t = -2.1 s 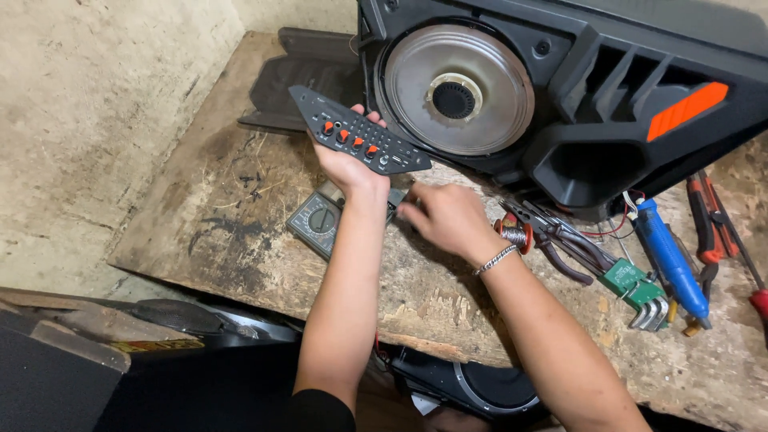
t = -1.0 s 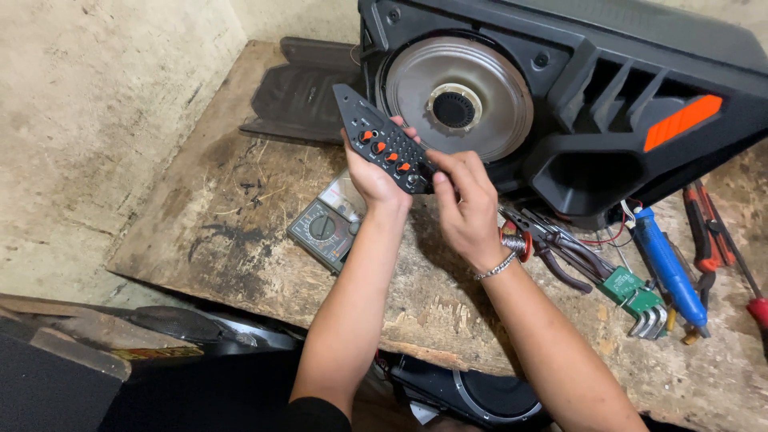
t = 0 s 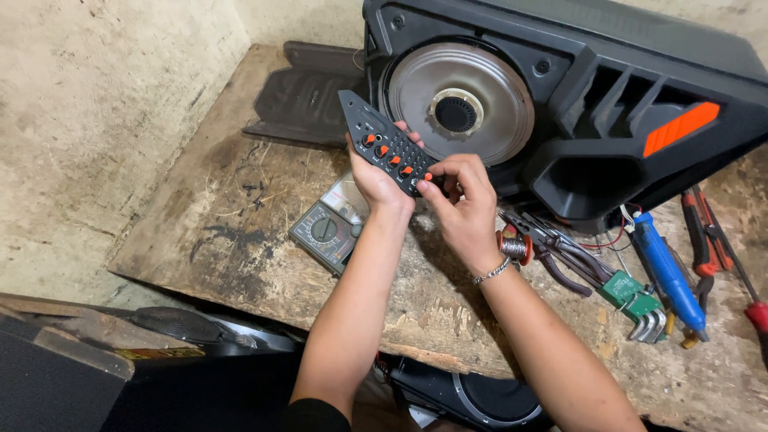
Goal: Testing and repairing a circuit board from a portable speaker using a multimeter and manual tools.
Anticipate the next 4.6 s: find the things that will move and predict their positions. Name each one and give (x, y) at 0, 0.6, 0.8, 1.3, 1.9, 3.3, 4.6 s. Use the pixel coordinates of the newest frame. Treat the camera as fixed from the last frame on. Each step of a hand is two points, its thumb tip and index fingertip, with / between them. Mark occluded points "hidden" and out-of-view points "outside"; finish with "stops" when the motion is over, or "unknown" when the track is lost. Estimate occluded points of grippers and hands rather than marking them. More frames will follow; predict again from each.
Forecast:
speaker control panel with circuit board: (390, 146) (397, 150) (397, 151) (396, 146) (401, 148) (438, 142) (431, 149)
small orange knob: (428, 176) (424, 184) (425, 184) hidden hidden (465, 170) (458, 188)
left hand: (349, 134)/(403, 124) (353, 138)/(404, 127) (358, 138)/(405, 127) (346, 132)/(405, 124) (354, 134)/(415, 128) (431, 134)/(389, 116) (439, 137)/(404, 117)
right hand: (421, 181)/(433, 169) (416, 188)/(429, 181) (418, 189)/(429, 180) (419, 184)/(436, 149) (420, 189)/(427, 171) (480, 148)/(501, 136) (468, 157)/(463, 161)

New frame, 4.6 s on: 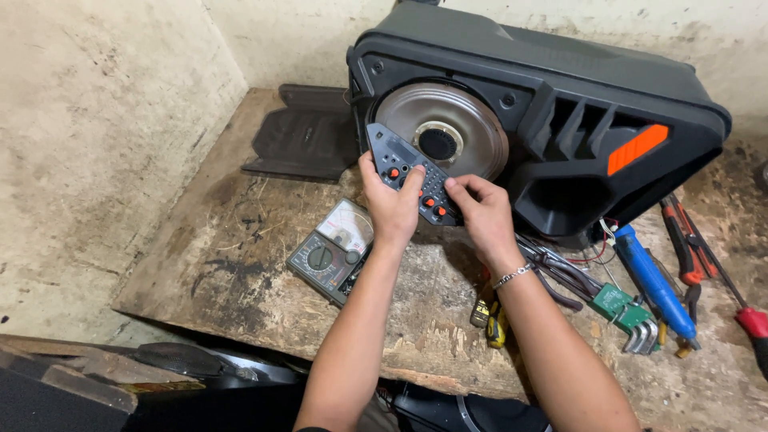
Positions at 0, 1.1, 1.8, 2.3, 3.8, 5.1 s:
speaker control panel with circuit board: (414, 176) (409, 186) (423, 189) (424, 192) (440, 218) (435, 220)
small orange knob: (442, 211) (417, 220) (430, 226) (432, 229) (430, 252) (420, 252)
wooden brush with red tip: (482, 306) (482, 306) (496, 280) (504, 263) (475, 208) (477, 278)
yellow and black screwdriver: (496, 324) (496, 324) (495, 253) hidden hidden hidden
left hand: (420, 166)/(388, 149) (355, 163)/(401, 161) (373, 159)/(416, 163) (373, 162)/(422, 164) (408, 156)/(438, 166) (423, 156)/(458, 190)
right hand: (449, 182)/(445, 186) (537, 246)/(525, 234) (483, 307)/(486, 266) (479, 316)/(495, 305) (440, 224)/(455, 216) (495, 277)/(504, 263)

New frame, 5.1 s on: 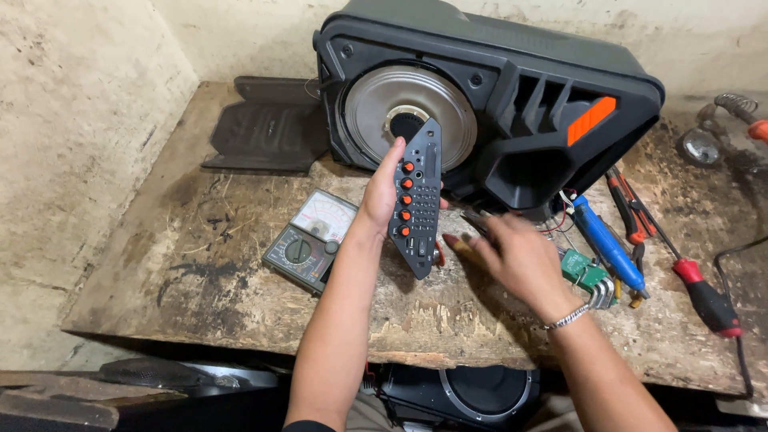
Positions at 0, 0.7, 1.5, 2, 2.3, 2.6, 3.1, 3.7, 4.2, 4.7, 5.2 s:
speaker control panel with circuit board: (418, 198) (415, 193) (410, 158) (407, 160) (416, 163) (418, 164) (423, 161) (425, 163) (425, 160) (415, 161) (419, 164)
small orange knob: (406, 230) (405, 225) (429, 196) (432, 195) (434, 196) (440, 199) (444, 200) (444, 204) (442, 200) (435, 201) (434, 209)
wooden brush with red tip: (462, 248) (478, 269) hidden hidden hidden hidden hidden hidden hidden hidden hidden
left hand: (403, 135)/(436, 168) (392, 134)/(428, 163) (411, 138)/(398, 126) (409, 154)/(387, 128) (416, 155)/(389, 129) (421, 155)/(394, 136) (435, 163)/(406, 134) (436, 168)/(410, 132) (438, 164)/(396, 128) (429, 153)/(391, 131) (434, 169)/(408, 134)
right hand: (477, 247)/(484, 234) (652, 402)/(643, 393) (440, 175)/(431, 175) (444, 172)/(438, 170) (438, 184)/(441, 170) (444, 180)/(443, 173) (446, 179)/(447, 179) (440, 181)/(444, 185) (447, 178)/(442, 182) (448, 178)/(442, 179) (443, 181)/(436, 194)

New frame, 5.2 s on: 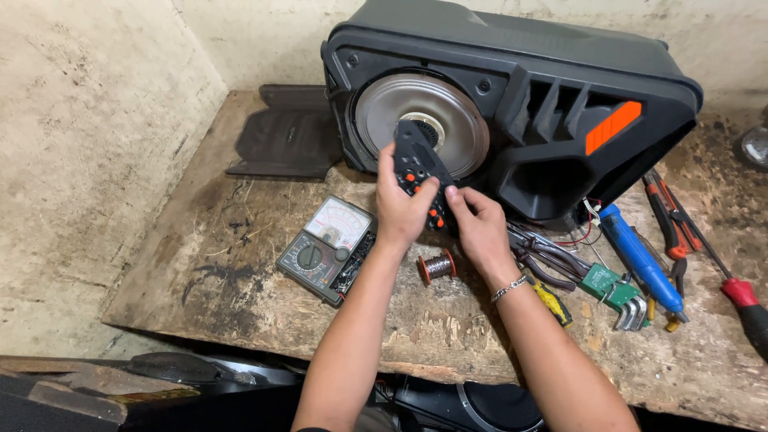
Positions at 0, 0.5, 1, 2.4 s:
left hand: (437, 181)/(410, 145) (427, 167)/(403, 142) (380, 158)/(390, 146) (375, 164)/(405, 154)
right hand: (451, 192)/(444, 205) (449, 191)/(441, 199) (446, 195)/(434, 192) (430, 202)/(428, 198)

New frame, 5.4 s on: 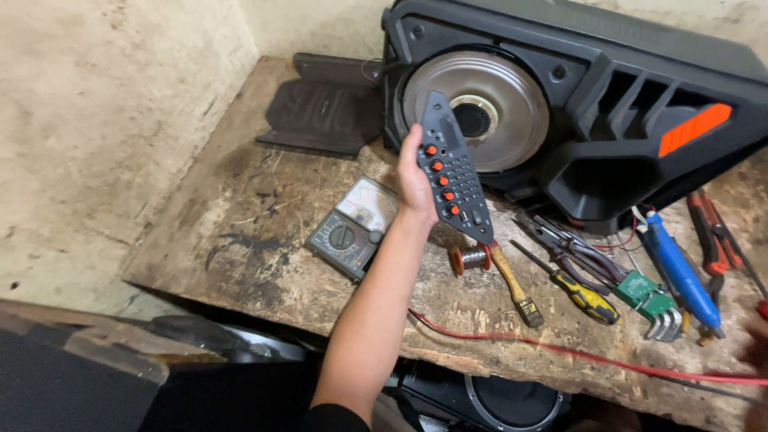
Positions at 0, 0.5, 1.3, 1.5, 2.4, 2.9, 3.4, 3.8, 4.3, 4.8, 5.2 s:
speaker control panel with circuit board: (452, 169) (453, 168) (465, 179) (463, 179) (464, 184) (474, 184) (469, 183) (477, 188) (476, 189) (453, 141) (449, 151)
small orange knob: (455, 210) (455, 209) (461, 217) (457, 215) (458, 221) (467, 222) (461, 218) (465, 227) (464, 227) hidden hidden
red and black test probes: (720, 379) (561, 351) (533, 191) (510, 172) (511, 176) (521, 169) (549, 159) (539, 160) (548, 165) (496, 191) (537, 186)
left hand: (414, 122)/(437, 125) (415, 127)/(441, 120) (444, 123)/(463, 126) (439, 119)/(468, 130) (444, 137)/(456, 142) (464, 129)/(476, 141) (466, 129)/(476, 143) (475, 135)/(486, 149) (470, 131)/(484, 142) (423, 129)/(425, 119) (442, 130)/(455, 128)
right hand: (713, 368)/(691, 328) (557, 314)/(547, 310) (492, 169)/(489, 163) (472, 158)/(471, 151) (481, 158)/(477, 158) (492, 149)/(489, 146) (515, 136)/(506, 143) (511, 137)/(509, 135) (530, 137)/(514, 148) (478, 162)/(474, 144) (521, 158)/(509, 146)

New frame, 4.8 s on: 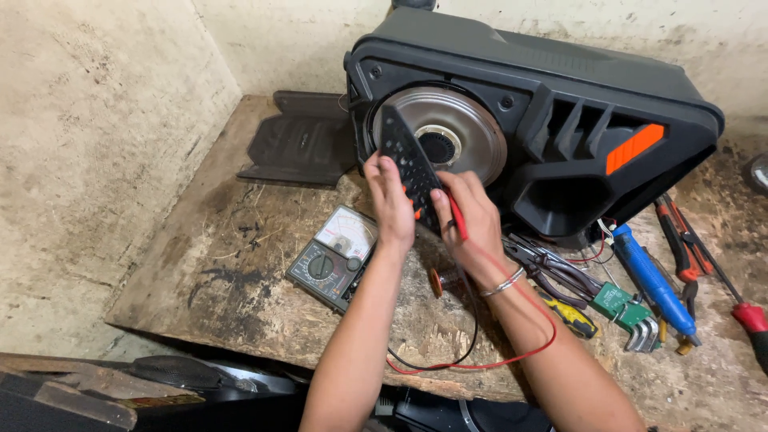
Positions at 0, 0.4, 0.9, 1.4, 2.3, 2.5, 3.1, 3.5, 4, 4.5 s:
speaker control panel with circuit board: (414, 170) (415, 179) (386, 182) (370, 180) (363, 198) (371, 197) (402, 213) (430, 220) (435, 222) (422, 231)
red and black test probes: (456, 216) (491, 210) (473, 194) (435, 243) (439, 249) (437, 256) (446, 250) hidden hidden hidden
left hand: (385, 161)/(390, 150) (406, 160)/(420, 157) (353, 154)/(390, 154) (338, 160)/(384, 137) (337, 169)/(378, 160) (344, 168)/(382, 162) (398, 190)/(413, 171) (420, 197)/(425, 169) (424, 202)/(426, 168) (425, 194)/(437, 177)
right hand: (437, 190)/(432, 173) (472, 185)/(463, 174) (449, 201)/(455, 186) (459, 246)/(435, 209) (434, 240)/(437, 232) (442, 256)/(428, 236) (440, 190)/(439, 174) (428, 193)/(432, 180) (435, 195)/(436, 186) (441, 184)/(444, 169)

